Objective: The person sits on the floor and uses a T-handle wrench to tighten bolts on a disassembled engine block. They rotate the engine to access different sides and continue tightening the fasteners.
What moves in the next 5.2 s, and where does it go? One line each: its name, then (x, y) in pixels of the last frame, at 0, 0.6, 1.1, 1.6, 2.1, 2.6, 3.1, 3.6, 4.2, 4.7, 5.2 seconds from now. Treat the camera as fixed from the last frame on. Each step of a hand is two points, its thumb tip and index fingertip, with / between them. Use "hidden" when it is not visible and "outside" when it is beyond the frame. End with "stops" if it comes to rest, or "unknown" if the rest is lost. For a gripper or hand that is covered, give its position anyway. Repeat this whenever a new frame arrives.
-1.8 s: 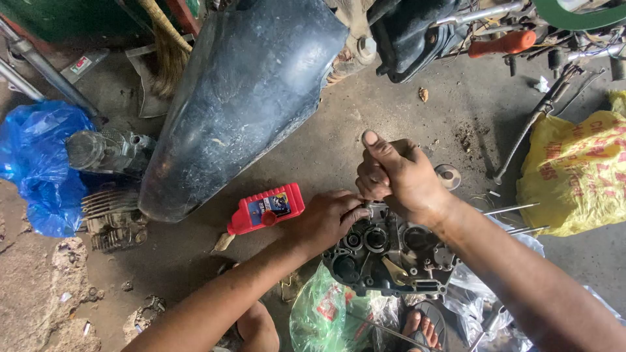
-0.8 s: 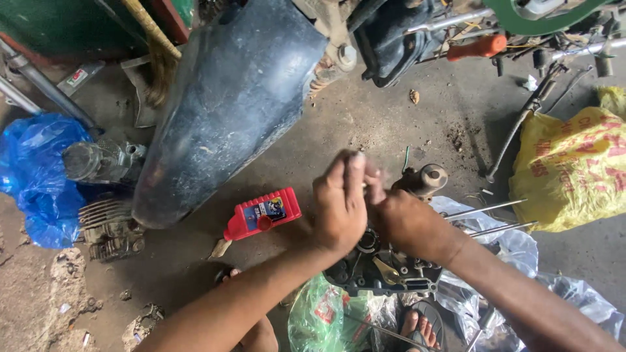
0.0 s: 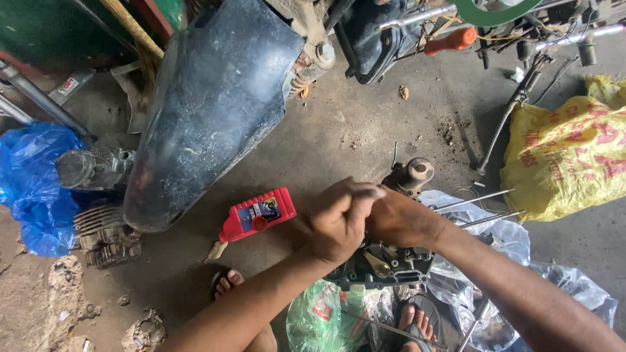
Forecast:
metal T-handle socket wrench: (350, 198) (343, 187) (345, 189) (356, 203) hidden hidden hidden (345, 214) (351, 193) hidden hidden
left hand: (368, 189)/(376, 191) (377, 196)/(375, 207) (359, 158)/(342, 199) (360, 172)/(361, 202) (379, 202)/(376, 203) (358, 192)/(346, 215) (358, 192)/(355, 219) (378, 194)/(373, 198) (349, 155)/(357, 189) (394, 171)/(365, 180) (408, 208)/(391, 204)
right hand: (367, 225)/(365, 223) (362, 225)/(361, 227) (356, 220)/(358, 224) (360, 219)/(364, 219) (374, 227)/(381, 229) (362, 223)/(365, 223) (363, 221)/(367, 223) (362, 220)/(362, 222) (363, 224)/(364, 225) (357, 222)/(353, 221) (359, 220)/(357, 218)

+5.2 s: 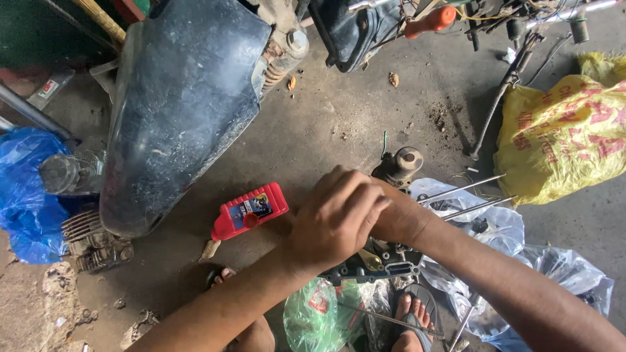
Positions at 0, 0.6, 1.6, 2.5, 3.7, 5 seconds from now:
metal T-handle socket wrench: hidden (337, 198) (334, 203) (339, 173) hidden (323, 201)
left hand: (389, 201)/(373, 198) (334, 168)/(345, 182) (343, 225)/(356, 212) (344, 159)/(356, 145) (386, 242)/(340, 245) (346, 210)/(335, 180)
right hand: (349, 216)/(348, 214) (340, 208)/(337, 200) (342, 214)/(346, 217) (352, 219)/(350, 215) (353, 235)/(350, 222) (354, 216)/(338, 203)

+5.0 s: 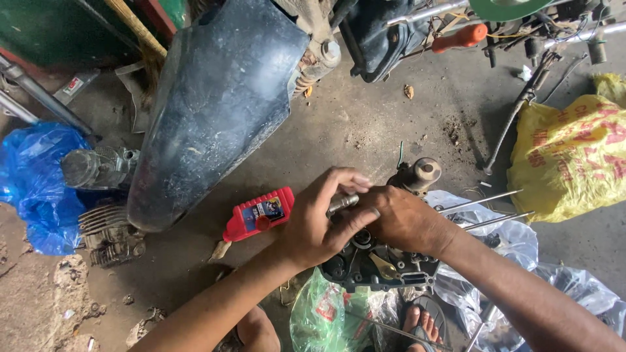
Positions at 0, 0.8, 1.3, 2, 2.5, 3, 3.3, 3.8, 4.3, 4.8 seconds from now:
metal T-handle socket wrench: (344, 202) (374, 200) hidden hidden (371, 191) (365, 201) (363, 192) (361, 178) (335, 196) (338, 179)
left hand: (375, 211)/(363, 181) (383, 188)/(391, 185) (368, 179)/(382, 202) (365, 186)/(373, 198) (378, 164)/(383, 194) (368, 166)/(373, 177) (363, 187)/(353, 227) (379, 200)/(376, 207) (348, 211)/(344, 196) (333, 229)/(336, 215)
right hand: (371, 219)/(356, 205) (372, 228)/(371, 222) (367, 230)/(366, 215) (368, 222)/(366, 192) (367, 220)/(368, 186) (364, 217)/(362, 207) (364, 223)/(364, 213) (383, 201)/(369, 154) (334, 195)/(332, 174) (326, 185)/(329, 172)

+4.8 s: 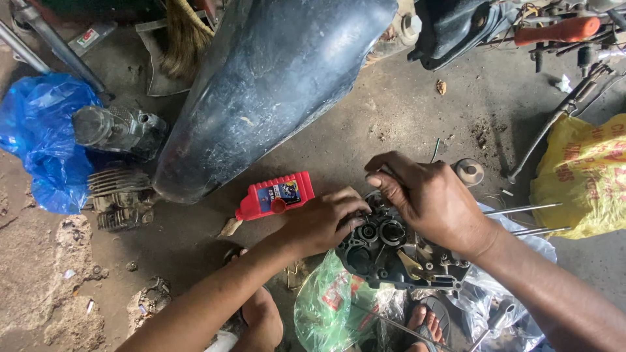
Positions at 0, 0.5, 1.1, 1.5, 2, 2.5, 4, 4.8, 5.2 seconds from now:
metal T-handle socket wrench: (385, 174) (389, 176) (393, 172) (390, 185) (387, 184) hidden hidden (386, 196) (397, 195)
left hand: (362, 225)/(366, 210) (362, 240)/(375, 216) (374, 271)/(375, 211) (377, 274)/(367, 207) (377, 273)/(369, 210) (370, 272)/(364, 211) (380, 251)/(365, 227) (367, 233)/(363, 220) (372, 232)/(372, 213)
right hand: (373, 180)/(375, 165) (383, 166)/(382, 158) (388, 164)/(387, 156) (372, 203)/(365, 192) (362, 184)/(391, 193) (363, 213)/(364, 213) (356, 217)/(384, 222) (364, 199)/(391, 204) (367, 183)/(376, 178)

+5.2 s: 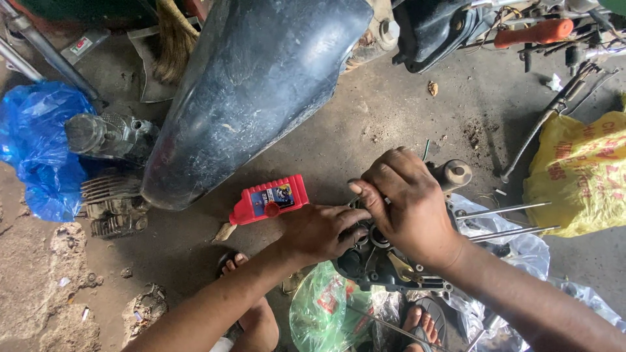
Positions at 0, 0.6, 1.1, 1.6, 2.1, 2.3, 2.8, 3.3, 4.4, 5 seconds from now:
metal T-handle socket wrench: (385, 198) hidden hidden hidden (386, 203) (385, 202) (400, 204) (395, 205) (403, 191) (395, 191)
left hand: (364, 235)/(364, 216) (360, 230)/(360, 216) (373, 237)/(369, 213) (385, 247)/(378, 229) (372, 245)/(354, 221) (380, 247)/(370, 230) (381, 246)/(374, 216) (367, 242)/(357, 223) (360, 237)/(360, 210) (368, 245)/(368, 212)
right hand: (355, 187)/(364, 182) (361, 193)/(368, 196) (364, 208)/(362, 216) (352, 220)/(358, 220) (355, 204)/(363, 194) (357, 198)/(362, 184) (369, 206)/(358, 208) (373, 209)/(369, 216) (376, 198)/(372, 213) (366, 198)/(363, 201)

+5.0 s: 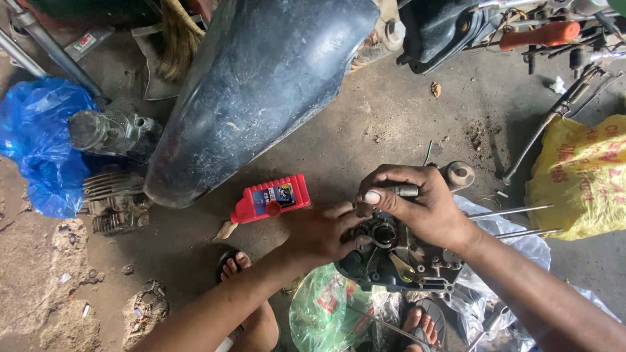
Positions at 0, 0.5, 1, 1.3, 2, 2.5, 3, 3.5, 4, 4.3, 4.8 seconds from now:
metal T-handle socket wrench: (397, 191) (400, 184) (405, 182) (404, 180) (402, 179) (404, 183) hidden hidden hidden hidden hidden
left hand: (369, 245)/(369, 212) (371, 247)/(366, 216) (372, 247)/(367, 213) (372, 246)/(365, 217) (372, 243)/(366, 215) (370, 245)/(364, 215) (371, 244)/(363, 212) (368, 228)/(360, 212) (356, 233)/(365, 214) (345, 221)/(355, 209) (347, 216)/(353, 204)
right hand: (369, 198)/(365, 200) (374, 186)/(366, 186) (380, 181)/(371, 183) (387, 173)/(383, 167) (380, 178)/(381, 172) (384, 182)/(383, 172) (366, 188)/(381, 176) (357, 199)/(370, 189) (359, 195)/(377, 190) (358, 199)/(373, 188) (360, 202)/(372, 188)

